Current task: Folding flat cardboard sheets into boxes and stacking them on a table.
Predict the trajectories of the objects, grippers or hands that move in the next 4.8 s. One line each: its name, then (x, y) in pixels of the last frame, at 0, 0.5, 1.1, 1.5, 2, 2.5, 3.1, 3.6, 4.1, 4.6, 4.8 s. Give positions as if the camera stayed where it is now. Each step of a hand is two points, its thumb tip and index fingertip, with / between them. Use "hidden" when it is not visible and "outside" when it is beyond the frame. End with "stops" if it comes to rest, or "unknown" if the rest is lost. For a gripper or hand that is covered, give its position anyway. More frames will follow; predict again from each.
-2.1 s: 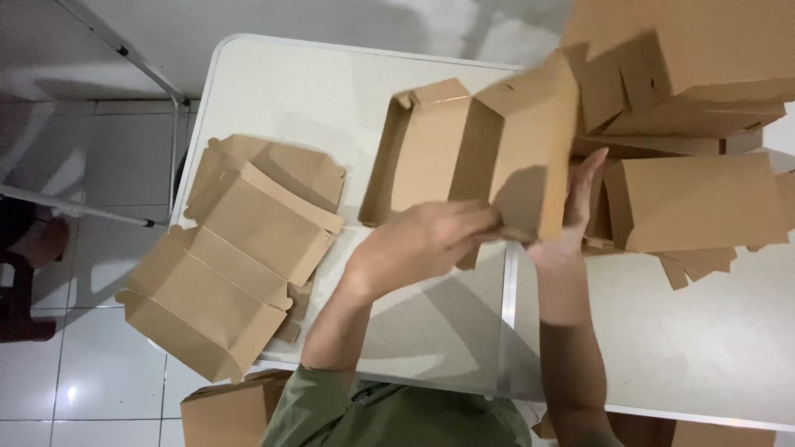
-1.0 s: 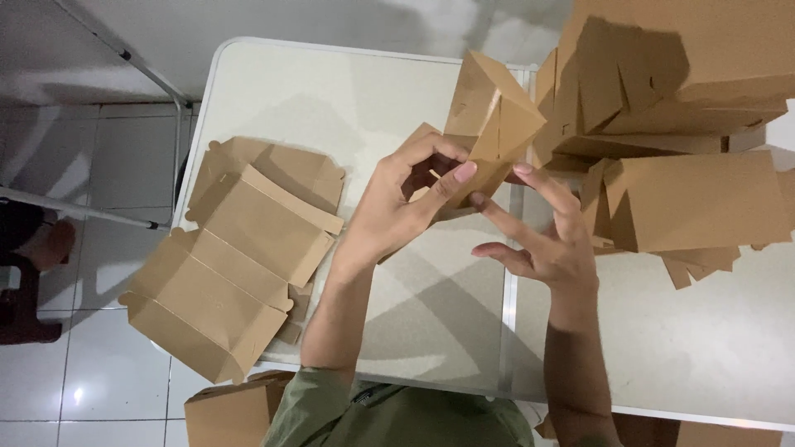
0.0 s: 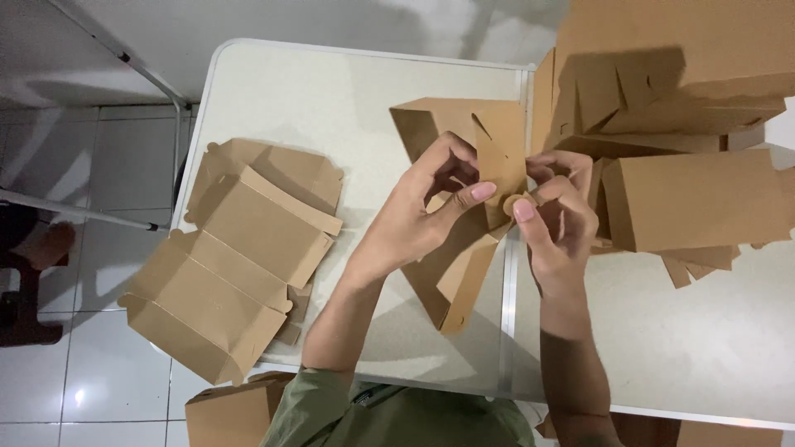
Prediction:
small brown cardboard box: (472, 186) (481, 174) (484, 169) (485, 168) (485, 168) (483, 160) (487, 127) (498, 145) (491, 147) (481, 147) (478, 148)
left hand: (490, 185)/(479, 172) (499, 192)/(482, 178) (504, 195)/(489, 181) (501, 193)/(487, 180) (491, 189)/(475, 180) (506, 191)/(491, 186) (498, 180)/(498, 162) (526, 198)/(532, 196) (520, 194)/(533, 194) (511, 171)/(525, 175) (521, 192)/(532, 189)
right hand: (518, 204)/(528, 220) (529, 198)/(549, 221) (528, 198)/(547, 220) (528, 200)/(546, 217) (535, 196)/(544, 201) (530, 189)/(549, 198) (495, 196)/(549, 149) (515, 190)/(572, 158) (559, 189)/(558, 159) (520, 215)/(535, 151) (514, 201)/(542, 179)

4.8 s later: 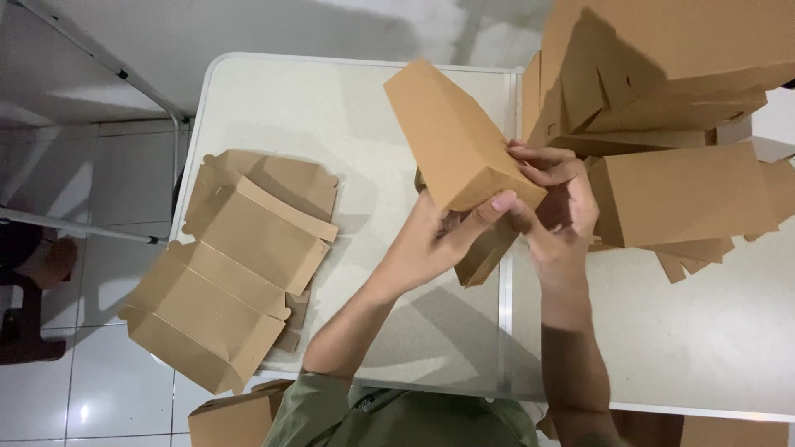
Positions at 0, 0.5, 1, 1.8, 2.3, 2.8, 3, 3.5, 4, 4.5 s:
small brown cardboard box: (462, 151) (459, 152) (474, 148) (467, 167) (477, 254) (468, 249) (463, 242) (452, 286) (454, 295) (458, 305)
left hand: (503, 193)/(516, 190) (497, 191)/(512, 183) (517, 196)/(530, 192) (504, 191)/(514, 194) (493, 198)/(497, 234) (459, 259)/(494, 255) (275, 357)/(318, 239) (395, 313)/(383, 274) (396, 312)/(385, 274) (417, 310)/(409, 289)
right hand: (500, 202)/(526, 180) (495, 207)/(526, 174) (504, 197)/(539, 172) (514, 197)/(529, 178) (469, 306)/(506, 244) (488, 286)/(496, 286) (551, 301)/(551, 255) (488, 316)/(512, 268) (496, 316)/(509, 295) (523, 309)/(520, 286)

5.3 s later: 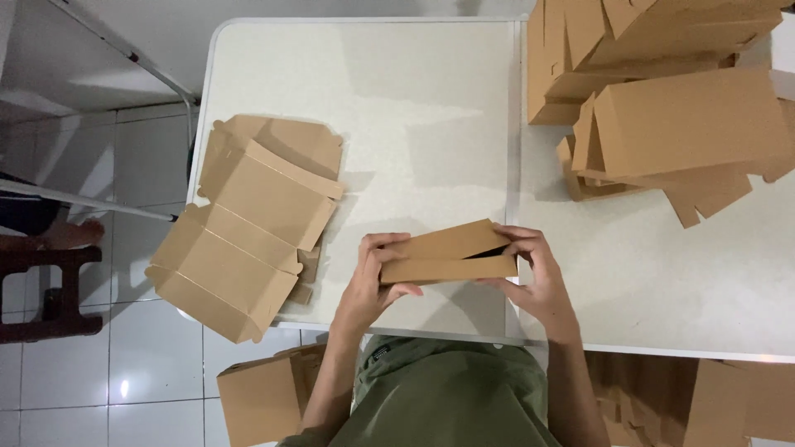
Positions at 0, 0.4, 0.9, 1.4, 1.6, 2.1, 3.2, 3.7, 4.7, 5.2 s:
small brown cardboard box: (447, 255) (437, 263) (437, 259) (448, 240) (453, 231) (458, 194) (464, 108) (493, 67) (503, 61) (503, 61)
left hand: (422, 293)/(405, 256) (415, 292)/(398, 256) (416, 266)/(404, 245) (402, 222)/(397, 208) (407, 212)/(399, 202) (425, 233)/(411, 202) (450, 168)/(462, 144) (468, 124)/(487, 100) (629, 191)/(628, 139) (647, 180)/(619, 115)
right hand: (480, 282)/(509, 253) (481, 290)/(504, 259) (484, 257)/(491, 230) (486, 230)/(502, 200) (491, 232)/(506, 198) (480, 231)/(505, 181) (478, 228)/(456, 223) (474, 235)/(456, 240) (499, 267)/(492, 261) (753, 154)/(769, 140)

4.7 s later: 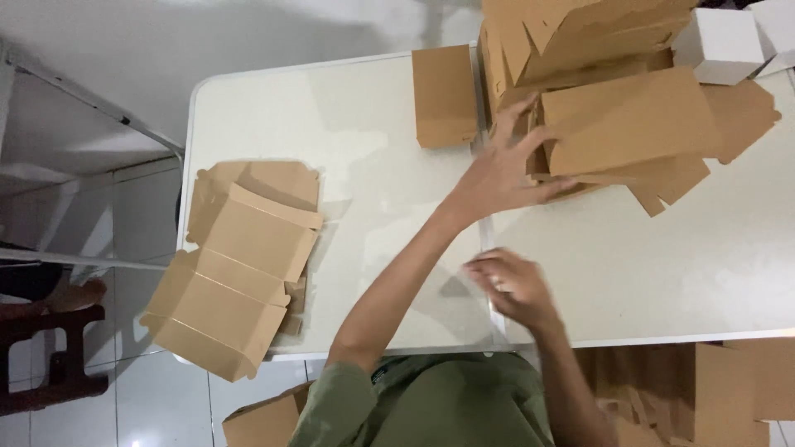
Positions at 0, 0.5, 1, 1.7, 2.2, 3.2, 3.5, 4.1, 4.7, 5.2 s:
small brown cardboard box: (627, 122) (620, 115) (552, 131) (431, 177) (408, 220) (437, 94) (431, 36) hidden hidden hidden
small brown cardboard box: hidden (618, 166) (553, 180) (429, 217) (383, 256) (444, 166) (440, 124) (439, 123) (441, 81) (444, 74)
stack of small brown cardboard boxes: (556, 184) (556, 184) (556, 184) (556, 184) (556, 184) (556, 184) (556, 184) (556, 184) (556, 184) (577, 141)
left hand: (572, 186)/(563, 140) (575, 174)/(549, 120) (500, 154)/(476, 118) (363, 206)/(363, 178) (373, 244)/(329, 228) (405, 156)/(389, 126) (445, 165)/(395, 121) (426, 148)/(414, 127) (437, 132)/(411, 104) (531, 185)/(518, 148)
right hand: (473, 274)/(466, 269) (676, 138)/(692, 124) (611, 171)/(633, 135) (486, 215)/(488, 175) (502, 230)/(490, 202) (467, 167)/(485, 136) (460, 189)/(490, 145) (468, 162)/(478, 160) (532, 211)/(530, 204) (628, 163)/(642, 146)

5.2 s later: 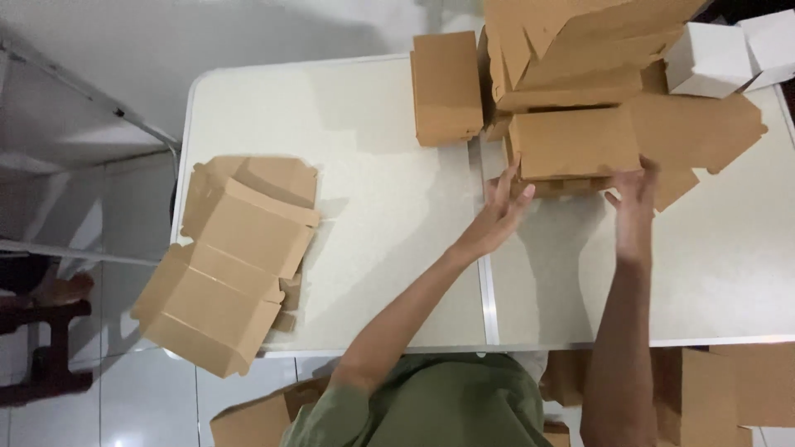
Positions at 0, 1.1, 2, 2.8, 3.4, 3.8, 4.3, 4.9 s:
stack of small brown cardboard boxes: (574, 149) (432, 165) (433, 160) (425, 163) stops
stack of large brown cardboard boxes: (586, 35) (586, 35) (586, 35) (586, 35) (616, 16) outside outside (347, 32)
left hand: (530, 188)/(517, 152) (387, 201)/(374, 175) (396, 201)/(402, 164) (399, 205)/(380, 155) (513, 66)/(494, 52) (571, 8)/outside (469, 8)/outside (272, 60)/(286, 43)
right hand: (623, 171)/(637, 155) (485, 197)/(483, 183) (475, 192)/(474, 166) (486, 198)/(491, 170) (646, 86)/(678, 57) outside (692, 3)/(673, 11) (417, 64)/(431, 47)

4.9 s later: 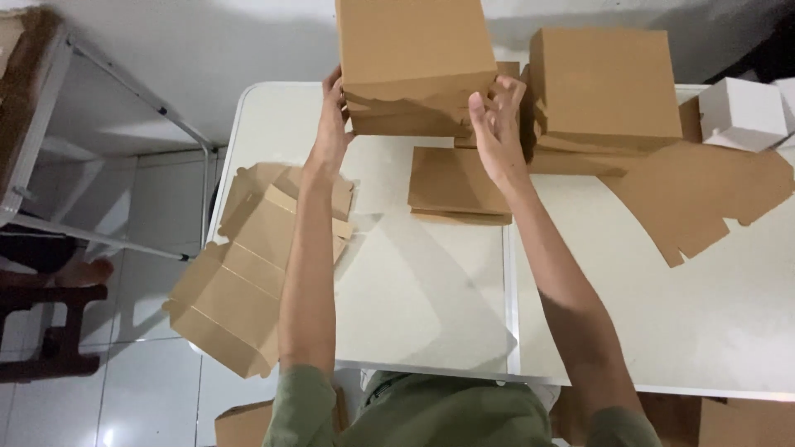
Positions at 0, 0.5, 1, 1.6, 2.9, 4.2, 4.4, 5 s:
stack of small brown cardboard boxes: (458, 184) (458, 184) (458, 184) (458, 184) (458, 184) (486, 225) (485, 208) (486, 192)
stack of large brown cardboard boxes: (415, 62) (388, 90) (392, 83) (399, 91) (402, 101) (404, 110) stops
left hand: (339, 81)/(349, 65) (317, 107)/(323, 97) (317, 80)/(347, 72) (339, 83)/(327, 80) (376, 176)/(347, 115) (419, 231)/(425, 212) (422, 214)/(432, 206) (390, 234)/(372, 225)
right hand: (476, 97)/(487, 81) (423, 125)/(453, 109) (432, 102)/(441, 94) (429, 119)/(463, 104) (444, 154)/(444, 121) (532, 237)/(540, 210) (522, 215)/(536, 200) (550, 248)/(568, 218)

